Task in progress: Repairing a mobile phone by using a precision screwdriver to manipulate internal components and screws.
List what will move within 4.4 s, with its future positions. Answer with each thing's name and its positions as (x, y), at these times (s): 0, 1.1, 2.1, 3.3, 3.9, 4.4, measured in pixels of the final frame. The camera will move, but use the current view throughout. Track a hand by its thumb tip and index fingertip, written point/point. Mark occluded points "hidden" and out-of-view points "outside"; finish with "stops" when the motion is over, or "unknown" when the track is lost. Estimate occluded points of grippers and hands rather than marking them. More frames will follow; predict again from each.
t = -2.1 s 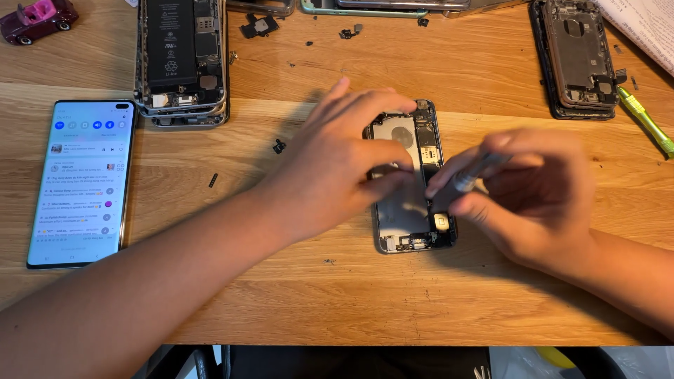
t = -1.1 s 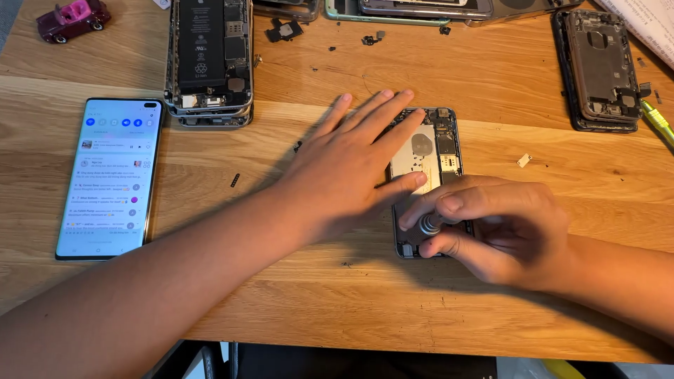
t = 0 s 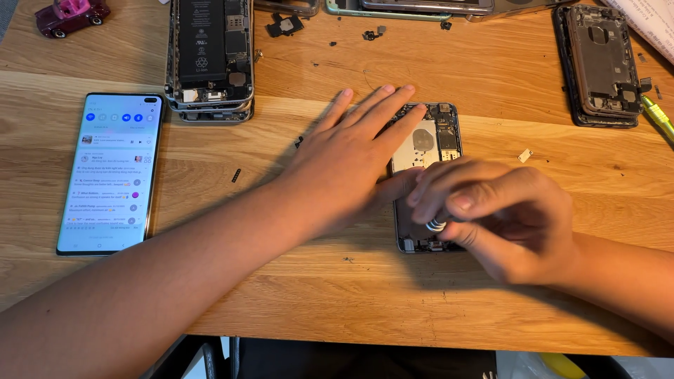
grey precision screwdriver: (438, 221) (441, 219) (431, 212) (488, 114) (440, 212) (452, 231)
left hand: (423, 176)/(424, 105) (418, 176)/(425, 106) (422, 176)/(427, 103) (425, 180)/(412, 180) (421, 184)/(428, 151) (419, 185)/(428, 148)
right hand: (442, 239)/(464, 206) (447, 248)/(467, 204) (425, 255)/(449, 190) (472, 141)/(528, 68) (438, 245)/(459, 191) (443, 266)/(469, 226)

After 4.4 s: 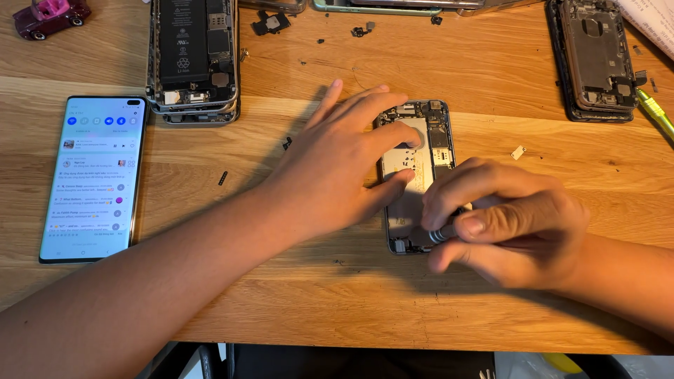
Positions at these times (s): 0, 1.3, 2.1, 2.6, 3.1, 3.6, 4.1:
grey precision screwdriver: (442, 233) (491, 178) (507, 106) (505, 89) (526, 79) (473, 80) (482, 84)
opened phone chassis with empty silver battery bay: (418, 177) (423, 177) (423, 178) (426, 184) (436, 204) stops
left hand: (411, 185)/(420, 148) (411, 186)/(421, 145) (412, 184)/(417, 136) (413, 186)/(419, 134) (426, 220)/(412, 106) (429, 240)/(403, 112) (433, 243)/(404, 111)
right hand: (435, 268)/(458, 229) (479, 208)/(523, 124) (498, 126)/(542, 51) (503, 107)/(538, 29) (510, 101)/(573, 21) (459, 111)/(500, 38) (466, 115)/(511, 38)

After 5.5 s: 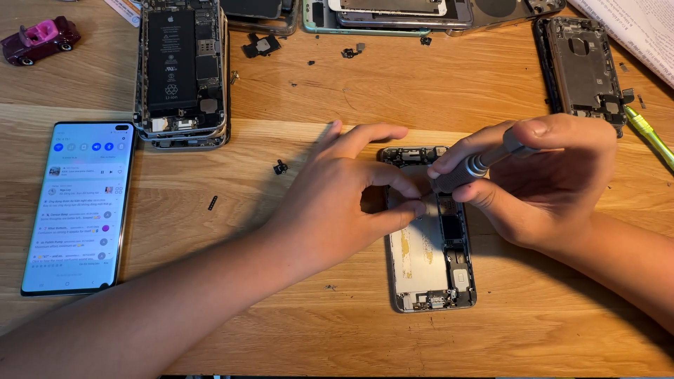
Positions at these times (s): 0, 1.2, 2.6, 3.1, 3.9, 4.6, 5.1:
grey precision screwdriver: (474, 167) (486, 257) (468, 315) (467, 314) (461, 304) (459, 170) (483, 146)
left hand: (419, 215)/(417, 207) (405, 214)/(420, 194) (399, 211)/(416, 194) (399, 211)/(417, 194) (406, 209)/(417, 185) (401, 213)/(420, 179) (399, 201)/(416, 164)
right hand: (466, 193)/(531, 136) (484, 283)/(539, 232) (476, 337)/(484, 315) (496, 331)/(491, 327) (467, 341)/(480, 306) (455, 200)/(490, 134) (470, 169)/(521, 98)

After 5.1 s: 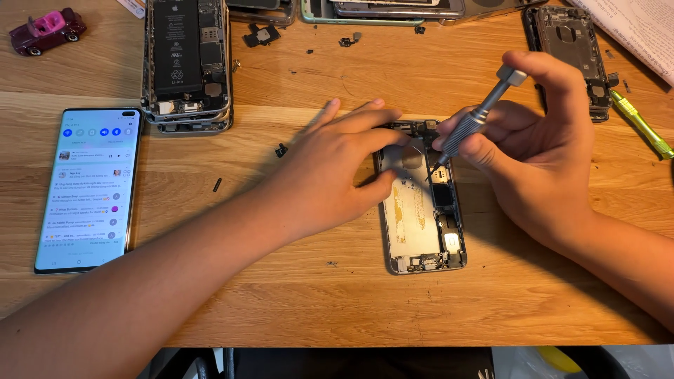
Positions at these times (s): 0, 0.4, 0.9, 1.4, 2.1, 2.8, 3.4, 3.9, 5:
grey precision screwdriver: (474, 120) (477, 115) (478, 117) (483, 126) (464, 226) (467, 253) (479, 265) (454, 250) (451, 119)
left hand: (396, 178)/(411, 144) (427, 195)/(427, 181) (429, 193)/(427, 187) (425, 201)/(425, 183) (396, 181)/(412, 163) (397, 181)/(413, 163) (395, 178)/(414, 161) (390, 165)/(411, 154) (405, 193)/(411, 176)
right hand: (462, 143)/(509, 71) (471, 134)/(515, 56) (469, 136)/(515, 59) (470, 149)/(525, 75) (466, 257)/(484, 203) (482, 292)/(486, 245) (507, 275)/(496, 267) (463, 281)/(465, 247) (441, 151)/(481, 70)

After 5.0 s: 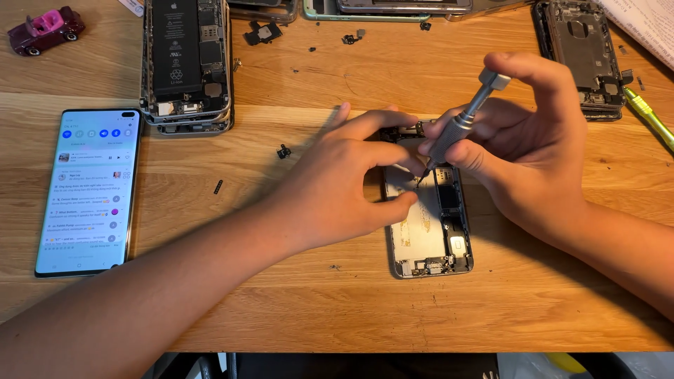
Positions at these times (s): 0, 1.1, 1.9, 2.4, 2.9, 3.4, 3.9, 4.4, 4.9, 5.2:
grey precision screwdriver: (461, 123) (469, 112) (441, 230) (424, 244) (429, 259) (429, 257) (429, 254) (431, 267) (468, 116) (455, 119)
left hand: (412, 199)/(419, 181) (422, 190)/(421, 185) (394, 167)/(413, 159) stops
right hand: (451, 156)/(493, 72) (458, 138)/(502, 55) (446, 263)/(469, 205) (428, 272)/(435, 225) (446, 274)/(440, 252) (444, 272)/(440, 256) (468, 278)/(450, 248) (452, 285)/(442, 265) (458, 146)/(497, 65) (446, 146)/(484, 71)

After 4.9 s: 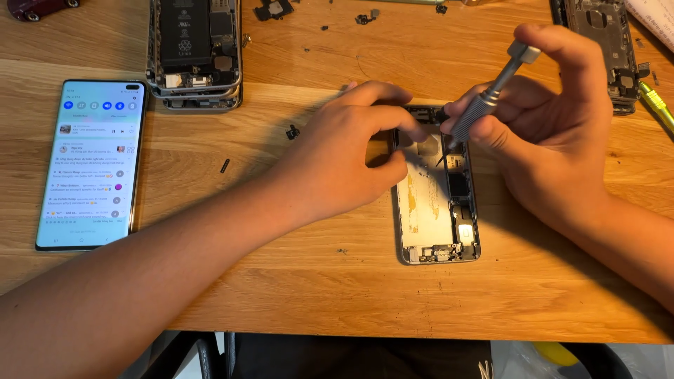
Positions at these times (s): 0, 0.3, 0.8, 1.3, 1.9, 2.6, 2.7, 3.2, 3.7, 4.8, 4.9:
grey precision screwdriver: (487, 101) (473, 104) (457, 126) (493, 110) (497, 110) (499, 112) (498, 112) (497, 117) (502, 122) (505, 178) (504, 178)
left hand: (405, 157)/(421, 147) (402, 154)/(422, 147) (404, 156)/(423, 148) (430, 186)/(432, 174) (432, 179)/(427, 172) (432, 179)/(426, 177) (432, 180)/(426, 178) (431, 180)/(429, 178) (434, 189)/(440, 166) (424, 212)/(450, 217) (423, 212)/(450, 216)
right hand: (474, 132)/(521, 48) (461, 133)/(507, 53) (448, 159)/(484, 84) (475, 137)/(547, 58) (478, 136)/(552, 57) (482, 139)/(553, 59) (480, 141)/(551, 61) (480, 146)/(551, 68) (487, 151)/(559, 79) (497, 204)/(551, 143) (495, 204)/(548, 141)

